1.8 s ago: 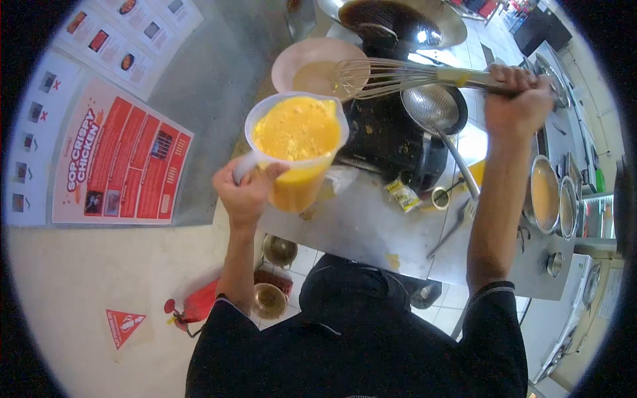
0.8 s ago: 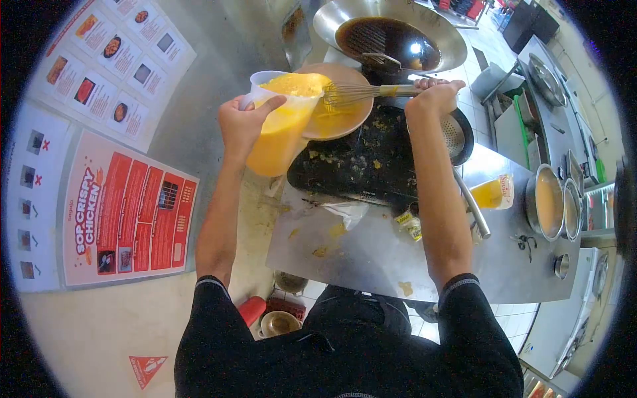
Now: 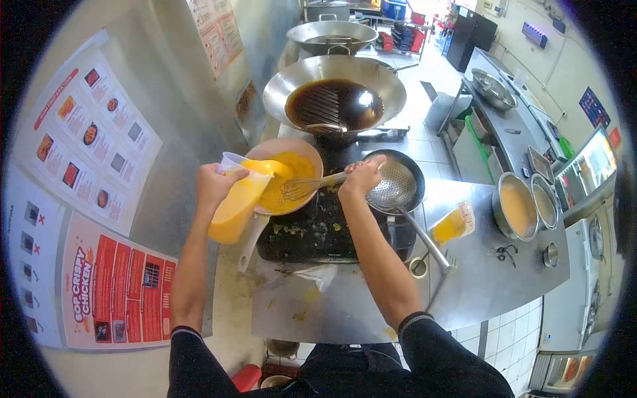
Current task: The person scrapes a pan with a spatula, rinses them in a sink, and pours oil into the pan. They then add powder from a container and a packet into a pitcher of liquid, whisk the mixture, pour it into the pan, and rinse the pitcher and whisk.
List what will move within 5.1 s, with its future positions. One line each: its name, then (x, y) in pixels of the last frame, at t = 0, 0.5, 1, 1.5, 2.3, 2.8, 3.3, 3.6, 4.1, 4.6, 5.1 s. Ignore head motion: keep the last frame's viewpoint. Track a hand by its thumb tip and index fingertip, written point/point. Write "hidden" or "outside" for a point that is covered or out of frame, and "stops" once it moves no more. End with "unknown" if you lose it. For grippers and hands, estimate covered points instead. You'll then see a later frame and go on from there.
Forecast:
clear plastic pitcher: (240, 197) (241, 198) (233, 190) (223, 165) (235, 149) (238, 150) (238, 163) (224, 161) (198, 169) (204, 163) (211, 160)
metal wire whisk: (320, 183) (322, 189) (320, 192) (316, 194) (320, 192) (322, 190) (315, 156) (262, 135) (209, 144) (215, 135) (225, 134)
left hand: (245, 171)/(231, 175) (256, 170)/(241, 167) (263, 172)/(246, 161) (262, 184)/(256, 165) (255, 183)/(253, 169) (253, 189)/(250, 179) (252, 170)/(239, 170) (235, 167)/(220, 183) (197, 160)/(188, 184) (198, 160)/(182, 164) (206, 158)/(190, 162)
right hand: (387, 155)/(367, 165) (392, 163)/(369, 170) (390, 165)/(368, 170) (383, 168)/(361, 173) (389, 168)/(368, 170) (394, 168)/(374, 172) (402, 132)/(377, 142) (323, 80)/(298, 95) (291, 189)/(286, 195) (253, 233)/(247, 247) (267, 241)/(263, 256)

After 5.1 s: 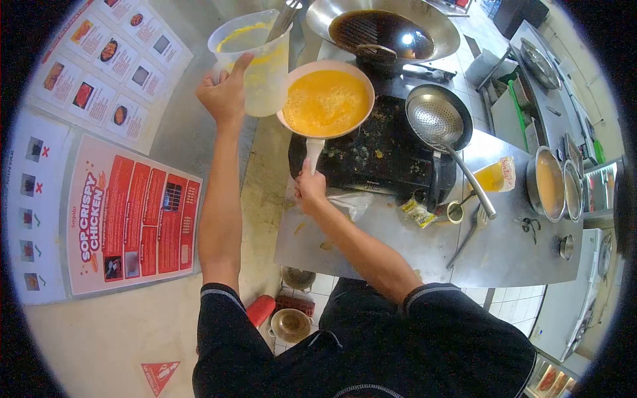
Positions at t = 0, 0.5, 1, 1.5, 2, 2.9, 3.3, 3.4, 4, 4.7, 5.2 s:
clear plastic pitcher: (256, 62) (260, 53) (261, 62) (272, 68) (340, 111) outside outside outside outside outside outside
metal wire whisk: (276, 35) (280, 26) (283, 34) (297, 45) (373, 98) outside outside outside outside outside outside
cream frying pan: (325, 101) (325, 106) (331, 104) (342, 109) (342, 109) hidden hidden hidden hidden hidden hidden
left hand: (250, 59)/(229, 65) (253, 45)/(236, 69) (253, 51)/(235, 72) (263, 61)/(244, 77) (319, 132)/(284, 122) outside outside outside outside outside outside
right hand: (307, 158)/(300, 174) (309, 165)/(300, 183) (311, 164)/(306, 180) (325, 182)/(326, 189) (479, 138)/(472, 128) outside outside outside outside outside outside

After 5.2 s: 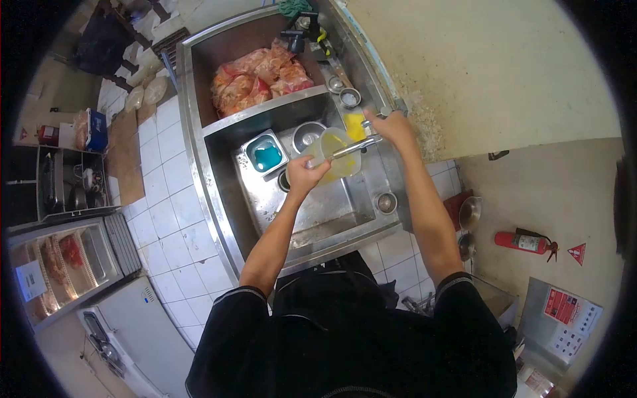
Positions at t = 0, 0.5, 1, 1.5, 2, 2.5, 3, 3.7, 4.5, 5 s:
clear plastic pitcher: (332, 155) (353, 138) (346, 134) (354, 131) (361, 131) (362, 127) (344, 124) (363, 137) (359, 146) (361, 156)
metal wire whisk: (348, 150) (368, 138) (367, 140) (375, 142) (378, 150) (403, 153) (405, 163) (411, 206) (393, 207) (381, 215)
left hand: (330, 161)/(320, 163) (349, 136)/(339, 138) (353, 123)/(341, 122) (362, 117)/(351, 116) (359, 113)/(350, 118) (355, 109)/(347, 116) (346, 126)/(336, 138) (364, 99)/(360, 107) (375, 113)/(372, 115) (379, 120)/(379, 125)
right hand: (366, 113)/(391, 124) (378, 129)/(384, 145) (373, 133)/(380, 138) (398, 159)/(404, 149) (387, 159)/(389, 153) (420, 170)/(422, 168) (424, 189)/(424, 184) (434, 249)/(432, 239) (418, 242)/(414, 236) (409, 249)/(404, 243)

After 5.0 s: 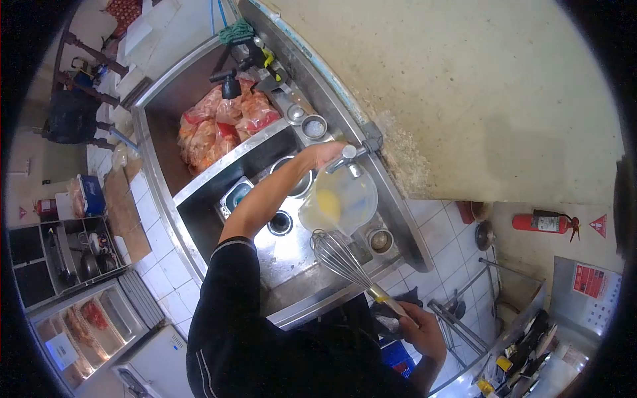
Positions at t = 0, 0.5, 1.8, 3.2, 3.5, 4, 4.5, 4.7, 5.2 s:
clear plastic pitcher: (338, 200) (332, 179) (302, 153) (313, 194) (302, 209) (251, 273) (262, 249) (299, 209) (331, 179)
metal wire whisk: (365, 282) (361, 285) (377, 296) (347, 226) (359, 252) (380, 268) (395, 270) (404, 268) (404, 272)
left hand: (351, 150)/(352, 156) (318, 174)/(313, 174) (328, 188)/(324, 188) (318, 200)/(303, 203) (305, 227)/(293, 222) (287, 249)/(284, 245) (299, 228)/(292, 227) (310, 217)/(291, 223) (327, 207)/(315, 212)
right hand: (400, 320)/(396, 308) (397, 323)/(392, 307) (411, 328)/(407, 317) (386, 287)/(389, 273) (396, 303)/(398, 293) (409, 314)/(406, 308) (420, 317)/(417, 311) (427, 315)/(422, 310) (424, 322)/(422, 317)

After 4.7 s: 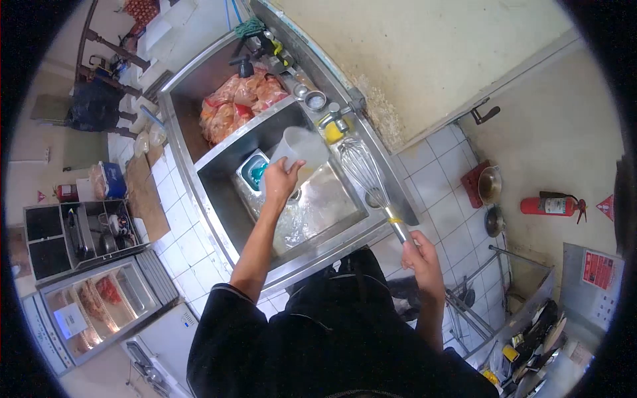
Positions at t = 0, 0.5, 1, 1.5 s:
clear plastic pitcher: (297, 156) (324, 134) (326, 136) (317, 139)
metal wire whisk: (380, 196) (383, 205) (375, 203) (330, 134)
left hand: (305, 162)/(290, 169) (321, 157)/(311, 160) (329, 157)/(313, 166) (325, 160)/(314, 166)
right hand: (405, 243)/(402, 242) (405, 253)/(404, 251) (402, 242)/(401, 242) (343, 172)/(354, 169)

